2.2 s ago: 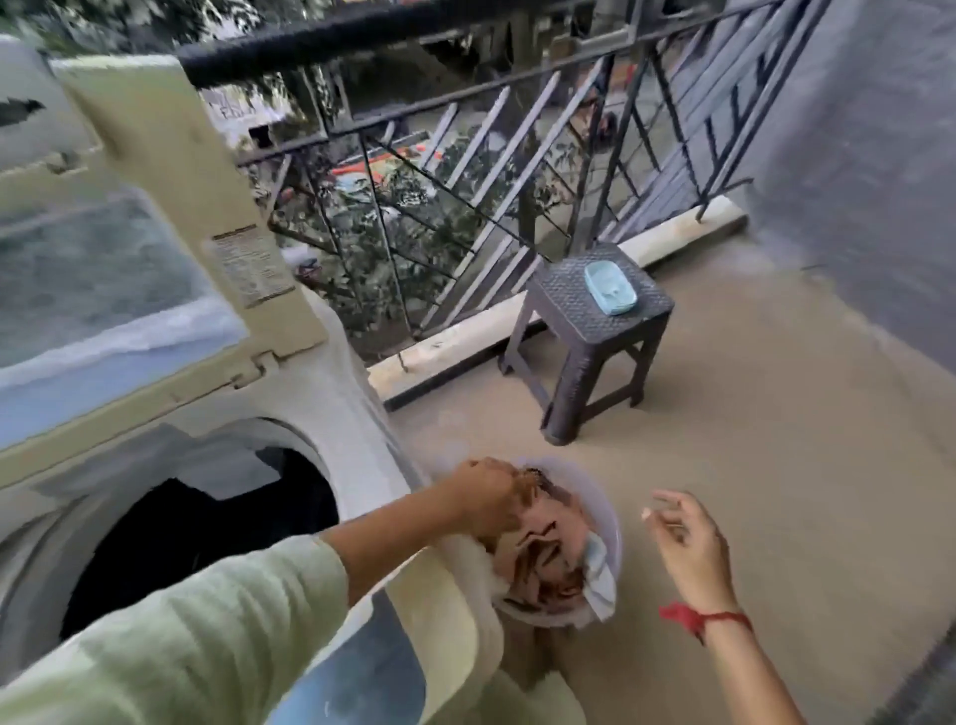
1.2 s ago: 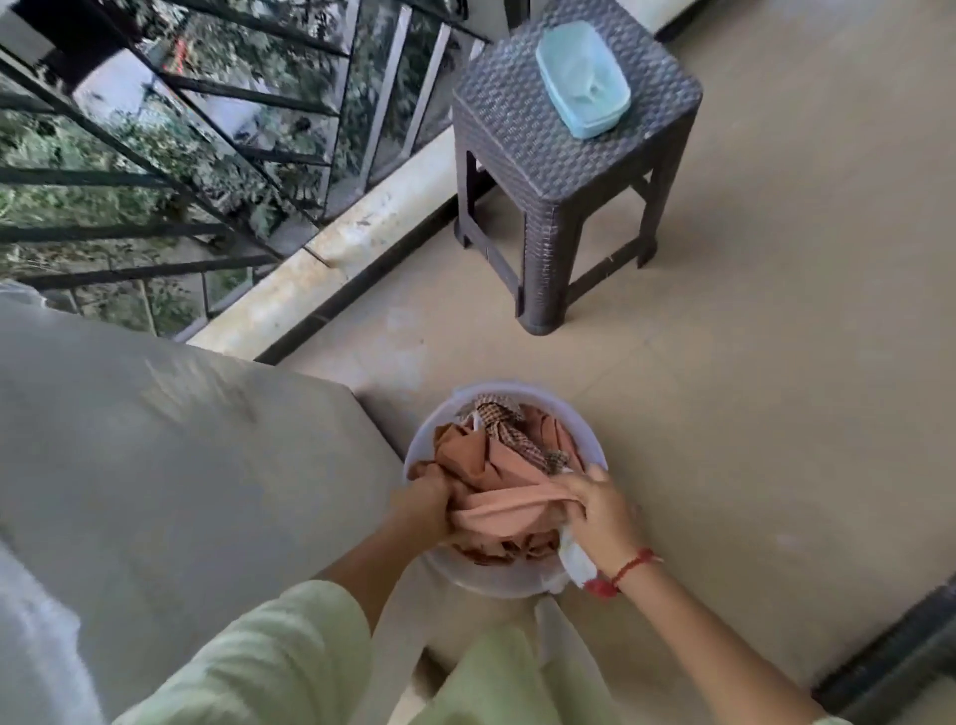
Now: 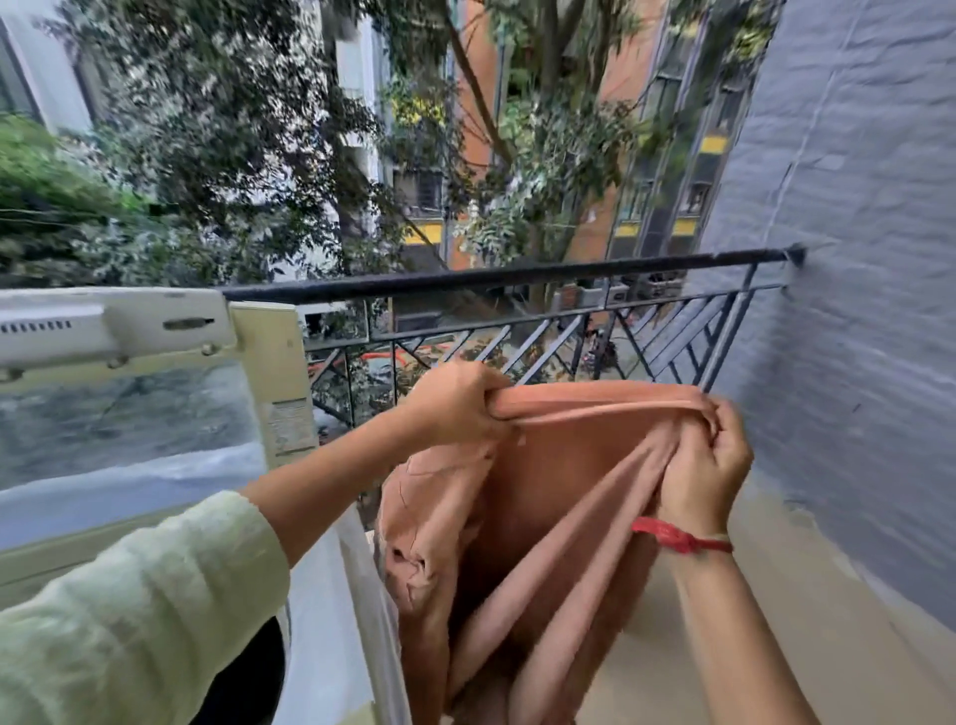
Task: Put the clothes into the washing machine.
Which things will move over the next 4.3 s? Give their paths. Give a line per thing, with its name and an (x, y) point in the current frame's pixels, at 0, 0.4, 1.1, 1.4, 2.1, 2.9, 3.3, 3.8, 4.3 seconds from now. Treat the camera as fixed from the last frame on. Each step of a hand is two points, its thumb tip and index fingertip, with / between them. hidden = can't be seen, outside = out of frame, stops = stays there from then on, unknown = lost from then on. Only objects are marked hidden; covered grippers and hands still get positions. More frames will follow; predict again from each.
large salmon-orange cloth: (530, 538) (545, 562) (521, 558) (569, 548) (570, 559) (534, 567) (583, 530) (591, 519) (539, 550)
left hand: (513, 433)/(489, 414) (446, 466)/(450, 476) (503, 490)/(505, 469) (526, 477)/(528, 484) (532, 495)/(526, 495) (547, 453)/(520, 421) (577, 519)/(553, 461) (506, 434)/(530, 423) (579, 429)/(596, 436)
right hand: (684, 408)/(680, 414) (689, 466)/(682, 477) (587, 450)/(569, 425) (649, 435)/(636, 415) (622, 417)/(633, 404) (595, 438)/(592, 405) (666, 380)/(676, 370) (691, 402)/(714, 381) (546, 468)/(588, 423)

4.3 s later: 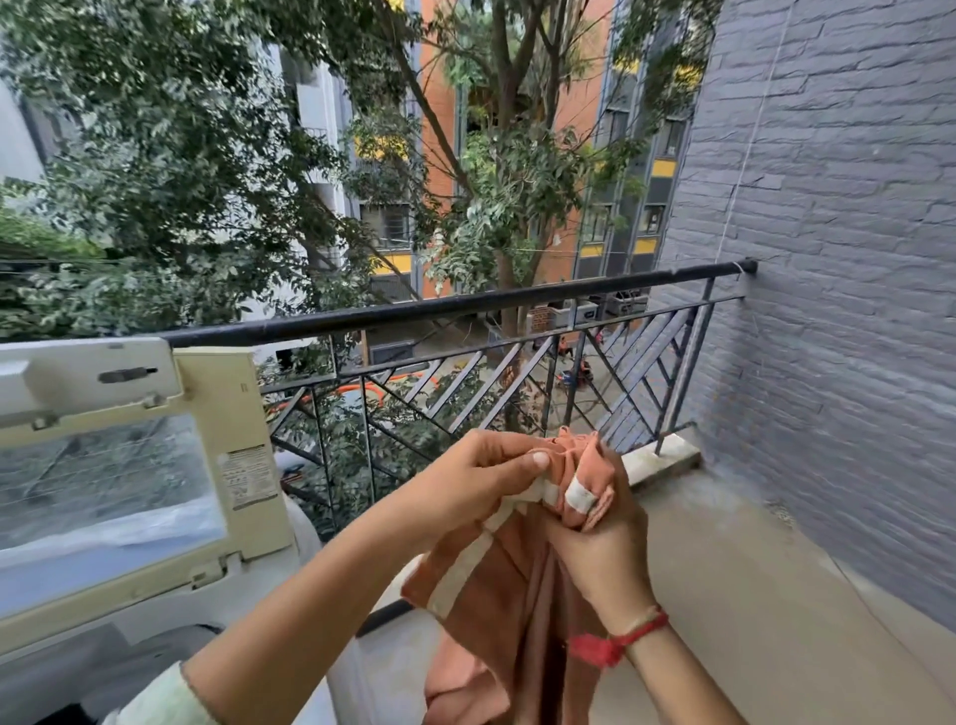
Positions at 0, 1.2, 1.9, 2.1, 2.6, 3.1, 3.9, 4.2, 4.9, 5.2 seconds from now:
large salmon-orange cloth: (515, 598) (438, 583) outside outside outside outside outside outside (185, 709) outside
left hand: (550, 460)/(569, 465) (399, 462)/(398, 438) outside outside outside outside/(243, 656) outside outside/(160, 663) (116, 721)/(148, 664) outside
right hand: (519, 504)/(559, 452) (456, 592)/(502, 463) (212, 684)/(152, 662) outside/(134, 709) outside/(173, 679) outside/(321, 636) outside (251, 689)/(312, 548) (240, 676)/(238, 621) outside

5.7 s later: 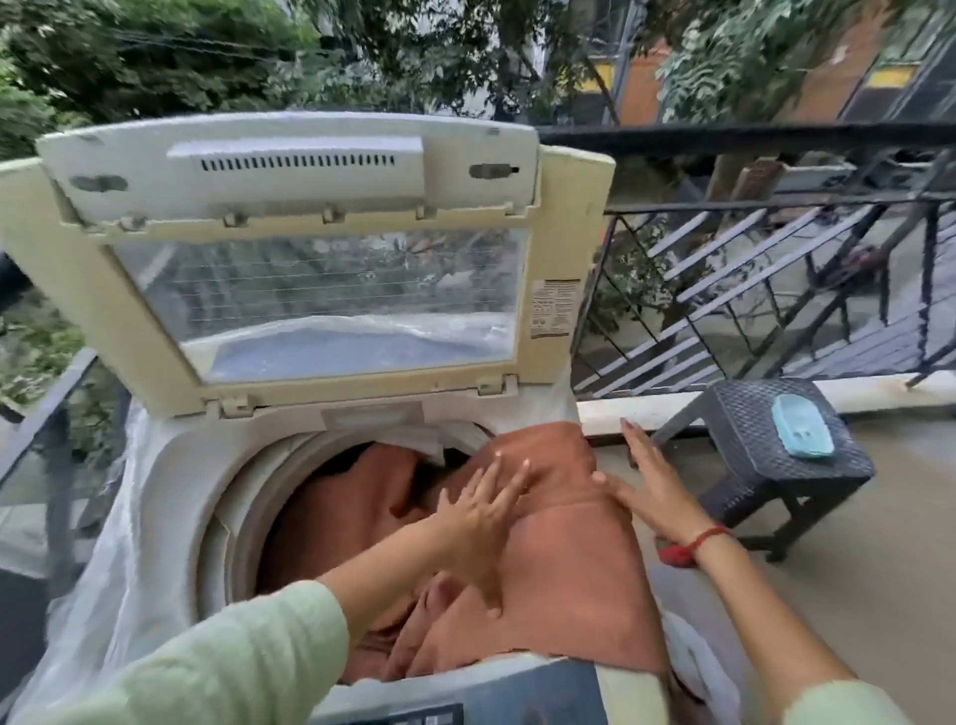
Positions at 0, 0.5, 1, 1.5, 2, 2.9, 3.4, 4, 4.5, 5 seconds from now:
large salmon-orange cloth: (493, 568) (499, 544) (389, 519) (500, 581) (474, 558) (469, 569) (434, 555) (295, 509) (341, 562) (373, 585)
left hand: (497, 607)/(525, 459) (501, 551)/(538, 492) (279, 574)/(302, 484) (491, 610)/(511, 481) (435, 556)/(480, 511) (450, 597)/(459, 465) (495, 561)/(528, 501) (171, 532)/(215, 467) (344, 548)/(347, 456) (370, 632)/(357, 532)
right hand: (588, 474)/(614, 414) (616, 563)/(614, 547) (384, 549)/(391, 494) (615, 546)/(619, 490) (610, 575)/(631, 580) (541, 531)/(581, 424) (600, 528)/(580, 501) (312, 555)/(319, 503) (419, 570)/(416, 491) (395, 641)/(414, 549)

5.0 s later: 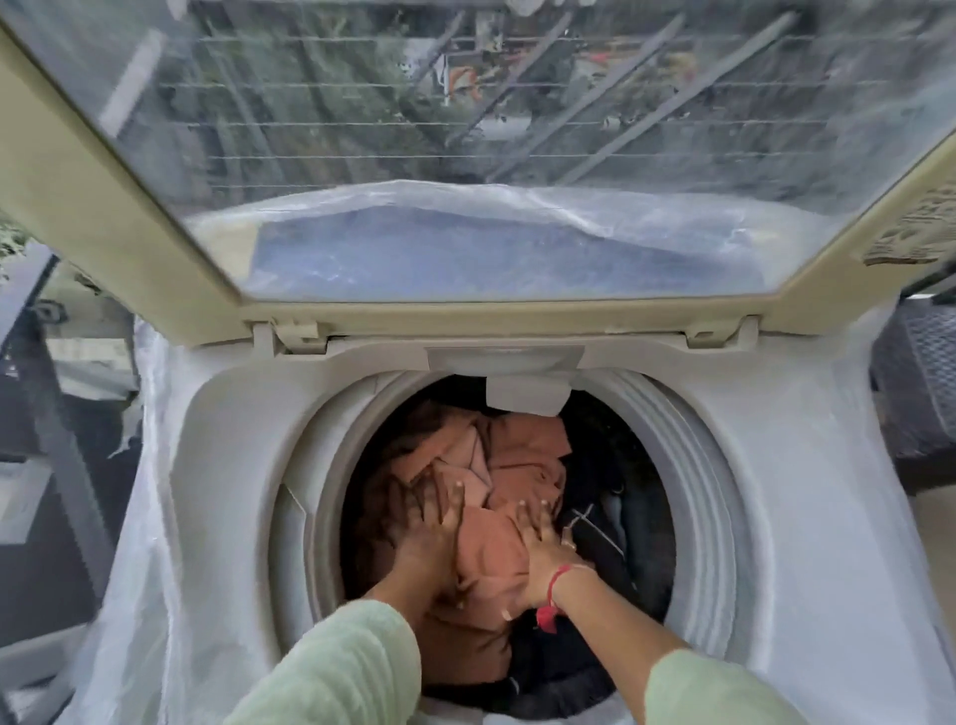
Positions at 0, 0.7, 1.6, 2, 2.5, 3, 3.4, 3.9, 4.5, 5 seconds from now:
large salmon-orange cloth: (471, 538) (475, 547) outside stops
brown checkered cloth: hidden hidden hidden (842, 614) (729, 585) (837, 651) outside hidden outside (565, 670)
white towel: hidden hidden (783, 604) (783, 604) (782, 594) outside outside outside (840, 625) (838, 660)
left hand: (467, 590)/(449, 474) (509, 590)/(483, 510) outside (821, 640)/(782, 616) (750, 618)/(735, 619) (843, 587)/(837, 592) outside unknown
right hand: (505, 616)/(519, 500) (548, 528)/(557, 465) outside (912, 723)/(895, 682) (820, 675)/(805, 665) outside outside unknown

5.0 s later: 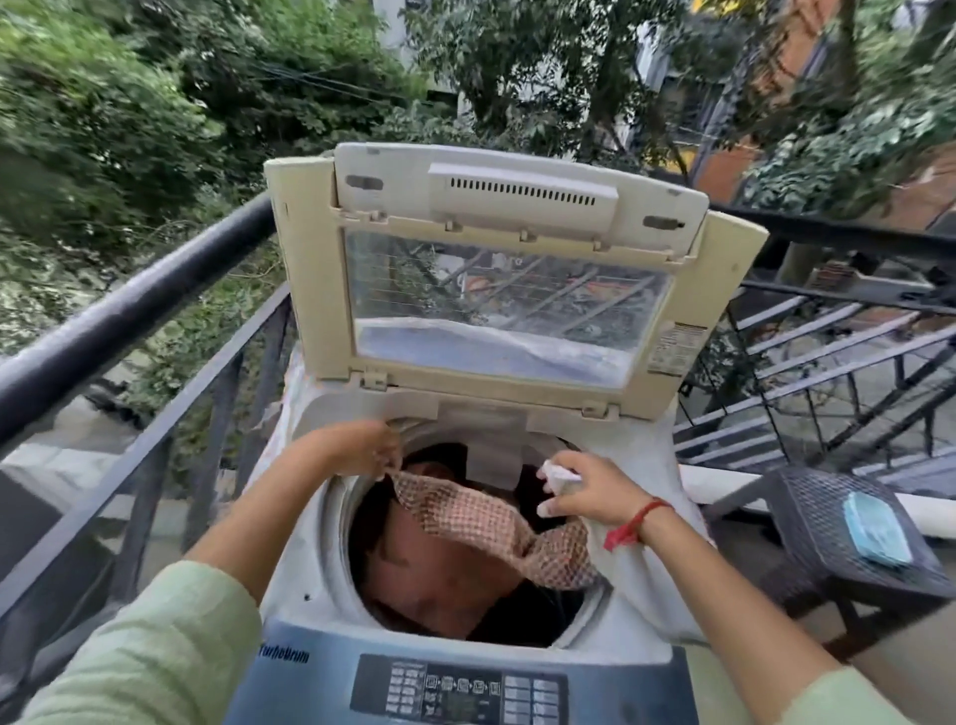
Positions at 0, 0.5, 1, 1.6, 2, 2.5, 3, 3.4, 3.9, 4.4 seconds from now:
brown checkered cloth: (493, 531) (523, 602) stops
white towel: (635, 553) (629, 473) (702, 437) (625, 488) (539, 483) (529, 493) (504, 463) (457, 563) (496, 545) (496, 545)
left hand: (378, 472)/(394, 461) (598, 490)/(612, 418) (654, 496)/(643, 420) (511, 355)/(518, 362) (408, 328)/(415, 323) (359, 356)/(383, 348) (383, 389)/(404, 386) (368, 523)/(392, 518) (563, 502)/(571, 477) (798, 671)/(800, 646)
right hand: (539, 509)/(549, 491) (606, 343)/(589, 358) (811, 239)/(722, 267) (702, 387)/(687, 392) (568, 550)/(590, 464) (649, 494)/(645, 493) (573, 437)/(564, 436) (514, 579)/(505, 581) (707, 535)/(702, 527) outside

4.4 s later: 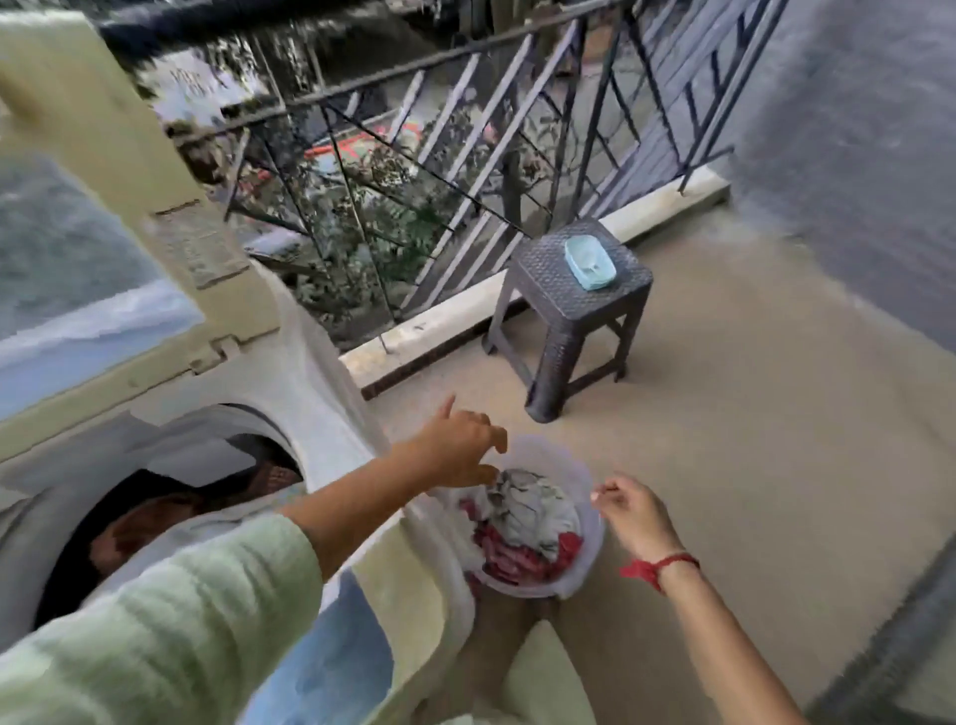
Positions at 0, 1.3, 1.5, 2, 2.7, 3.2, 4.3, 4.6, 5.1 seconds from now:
light grey trousers: (526, 508) (526, 508) (521, 496) (515, 509) (526, 475) (559, 427) (140, 542) (107, 593) (198, 546)
left hand: (499, 468)/(502, 440) (496, 537)/(491, 525) (486, 510)/(490, 493) (488, 489)/(505, 446) (500, 473)/(491, 471) (529, 337)/(541, 316) outside outside (46, 580)/(60, 563)
right hand: (594, 505)/(591, 501) (551, 521)/(553, 496) (555, 503)/(549, 501) (532, 493)/(525, 480) (563, 472)/(563, 461) (571, 461)/(594, 438) unknown

